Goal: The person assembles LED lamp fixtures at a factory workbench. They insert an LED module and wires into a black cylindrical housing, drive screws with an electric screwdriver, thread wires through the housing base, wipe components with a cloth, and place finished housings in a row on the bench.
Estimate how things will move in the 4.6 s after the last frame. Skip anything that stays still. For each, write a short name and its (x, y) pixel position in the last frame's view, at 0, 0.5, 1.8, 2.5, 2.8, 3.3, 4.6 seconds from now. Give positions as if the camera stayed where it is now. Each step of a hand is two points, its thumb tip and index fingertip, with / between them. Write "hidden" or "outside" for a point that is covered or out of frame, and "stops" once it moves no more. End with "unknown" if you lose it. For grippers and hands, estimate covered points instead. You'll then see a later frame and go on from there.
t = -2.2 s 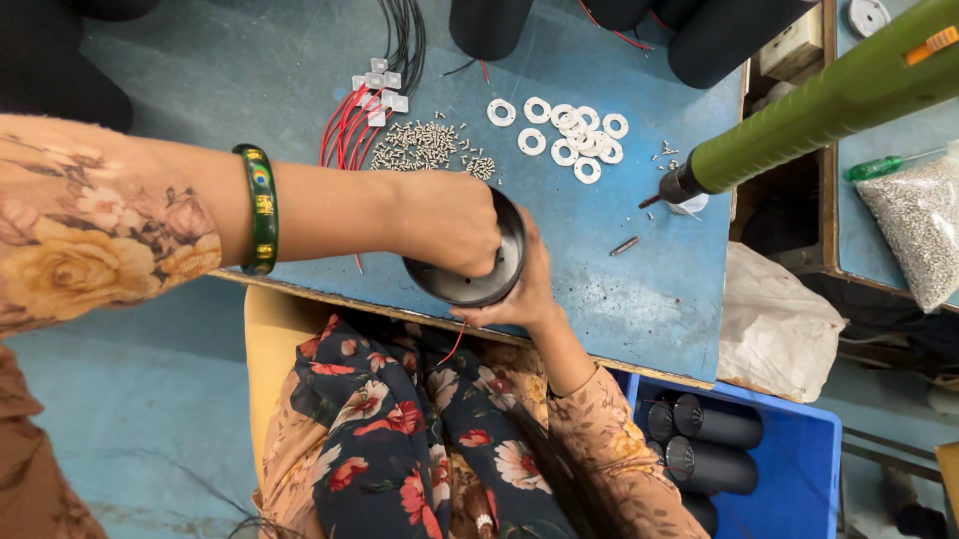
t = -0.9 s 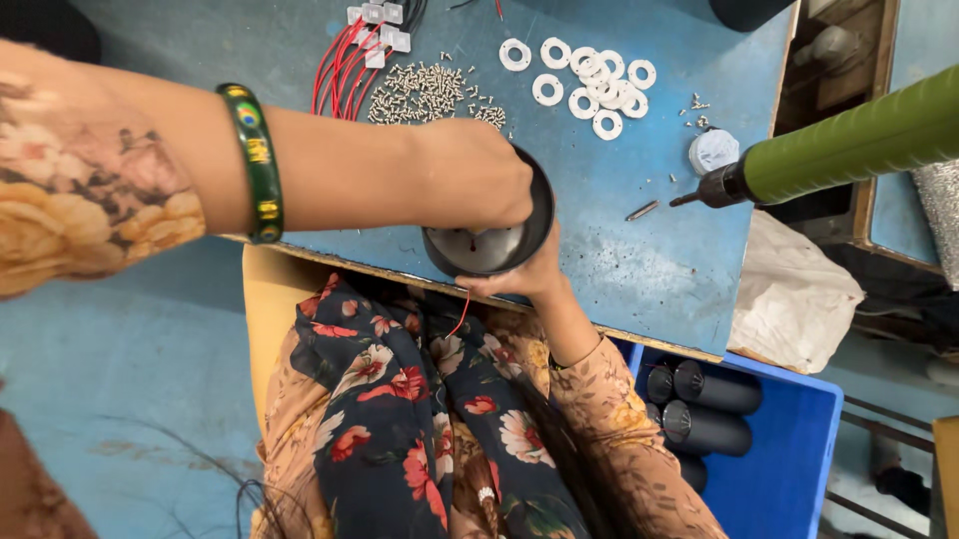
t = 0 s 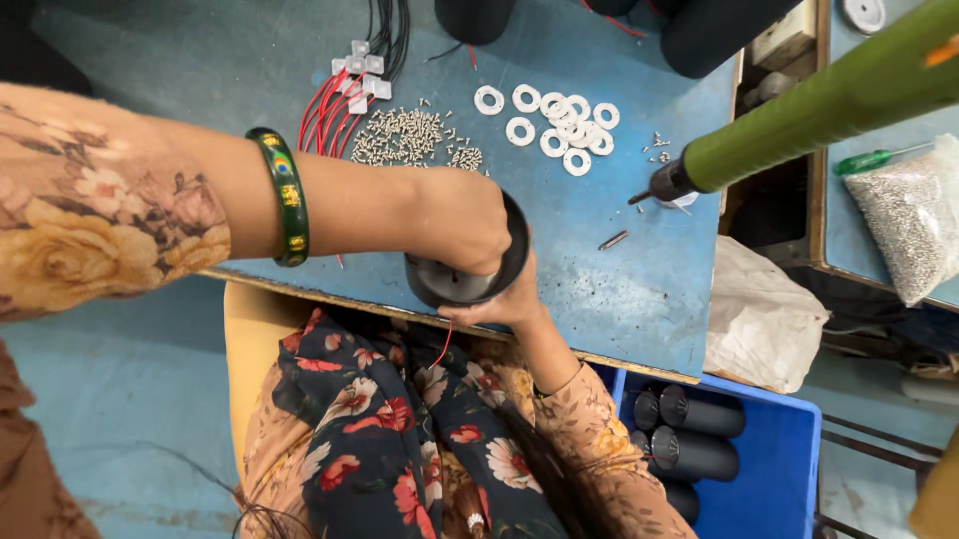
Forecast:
right hand: (446, 311)/(492, 217) (442, 309)/(495, 206) (450, 315)/(473, 231) (451, 314)/(475, 230) (452, 315)/(469, 243) (448, 312)/(477, 225) (446, 311)/(486, 216)

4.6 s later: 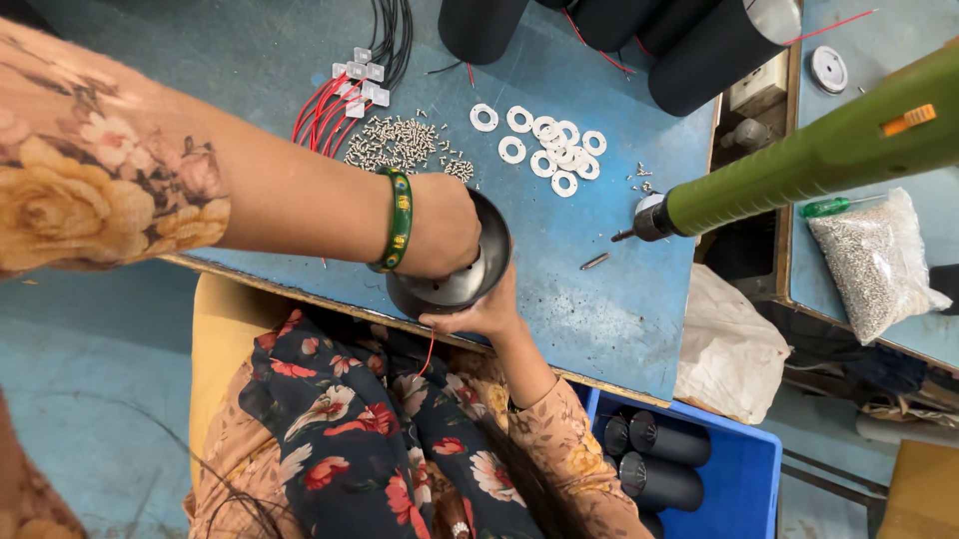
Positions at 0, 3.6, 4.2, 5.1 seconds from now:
black cylindrical lamp housing: (456, 264) (517, 311) (519, 223) (514, 208)
LED module with red and black wires: (430, 344) outside hidden hidden
left hand: (440, 266)/(439, 251) outside (394, 129)/(423, 110) (396, 282)/(403, 264)
right hand: (426, 318)/(474, 228) (475, 332)/(503, 311) (478, 259)/(535, 223) (469, 228)/(544, 181)

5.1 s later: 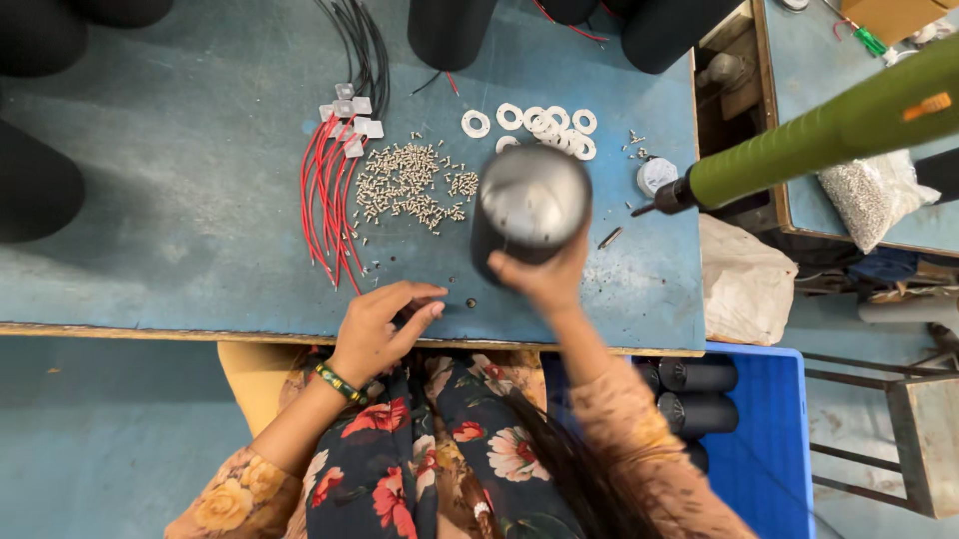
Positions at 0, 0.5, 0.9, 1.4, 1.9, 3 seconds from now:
black cylindrical lamp housing: (530, 213) (552, 124) (522, 160) (527, 242) (491, 251) (534, 207)
left hand: (438, 309)/(440, 291) (420, 307)/(425, 290) (418, 305)/(425, 289) (418, 305)/(423, 290) (487, 253)/(487, 237) (416, 247)/(418, 247)
right hand: (494, 243)/(550, 177) (557, 177)/(505, 77) (494, 220)/(581, 110) (497, 270)/(571, 192) (464, 295)/(524, 206) (549, 267)/(600, 216)

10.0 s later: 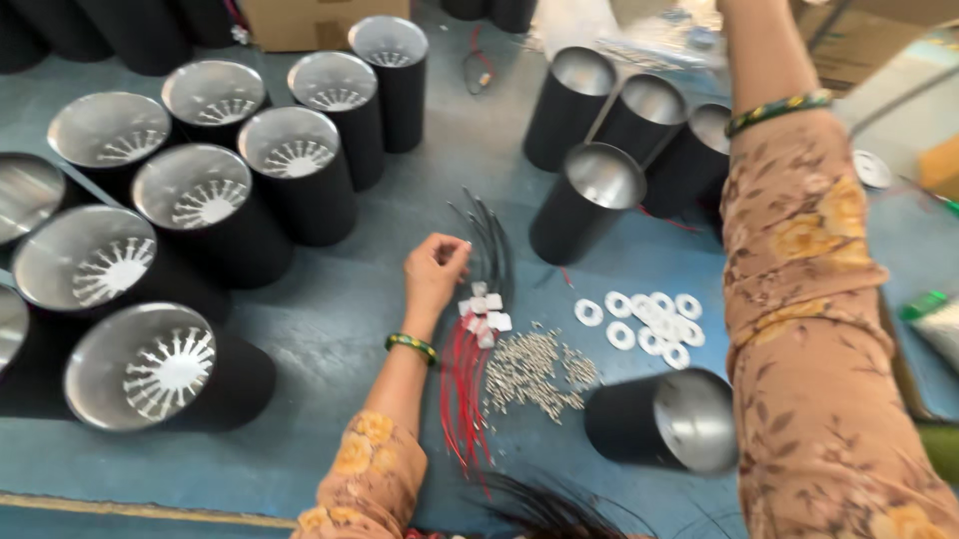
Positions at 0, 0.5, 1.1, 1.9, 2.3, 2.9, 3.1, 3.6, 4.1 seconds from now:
yellow floral cloth: (663, 115) (744, 319) outside outside (602, 514) (584, 536) outside (557, 516) (560, 519)
small silver screw: hidden hidden hidden hidden (547, 501) (574, 515) (582, 520) (561, 395) (544, 293)
left hand: (466, 243)/(464, 245) (386, 279)/(383, 284) (585, 522)/(586, 512) (567, 531)/outside (528, 493)/(542, 492) (557, 519)/(562, 517) (557, 504)/(564, 505) (536, 286)/(530, 277) (460, 337)/(451, 326)

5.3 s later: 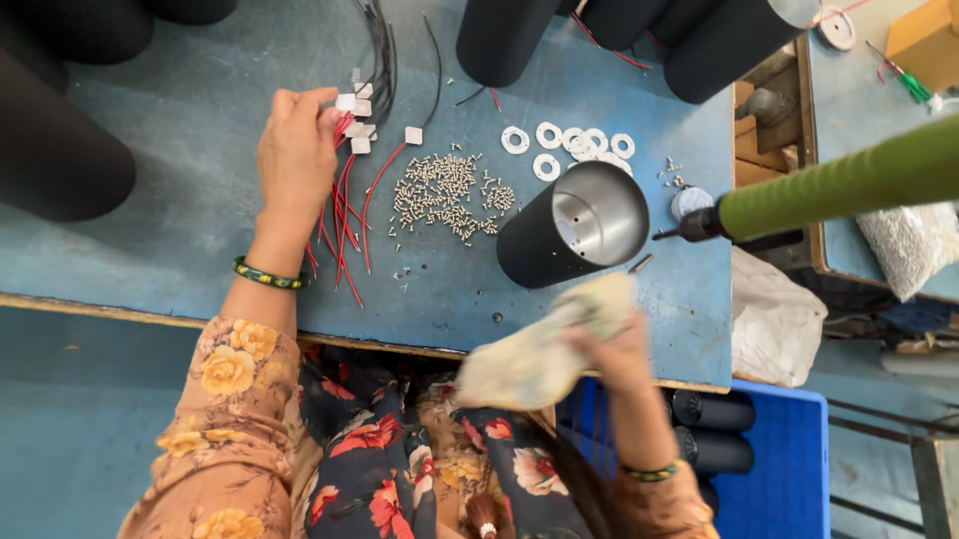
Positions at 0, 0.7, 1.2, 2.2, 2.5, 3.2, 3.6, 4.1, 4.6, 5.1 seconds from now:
black cylindrical lamp housing: (574, 225) (574, 225) (574, 225) (574, 225) (593, 217) (524, 264) stops
LED module with red and black wires: (345, 103) (284, 76) (418, 322) (526, 336) (530, 317) (498, 368) (511, 392) (545, 374) (592, 293) (576, 372)
yellow floral cloth: (542, 347) (645, 289) stops
left hand: (334, 117)/(330, 100) (283, 116)/(262, 96) (391, 335)/(424, 328) (535, 302)/(501, 166) (595, 284)/(575, 151) (529, 334)/(506, 199) (542, 331)/(528, 205) (454, 369)/(473, 346) (473, 335)/(456, 301) (550, 370)/(545, 339)
right hand: (570, 329)/(576, 299) (679, 295)/(692, 299) (499, 380)/(518, 316) (537, 331)/(530, 327) (536, 316)/(526, 316) (522, 371)/(518, 366) (533, 390)/(527, 381) (564, 336)/(552, 329) (610, 267)/(615, 258) (599, 348)/(593, 337)

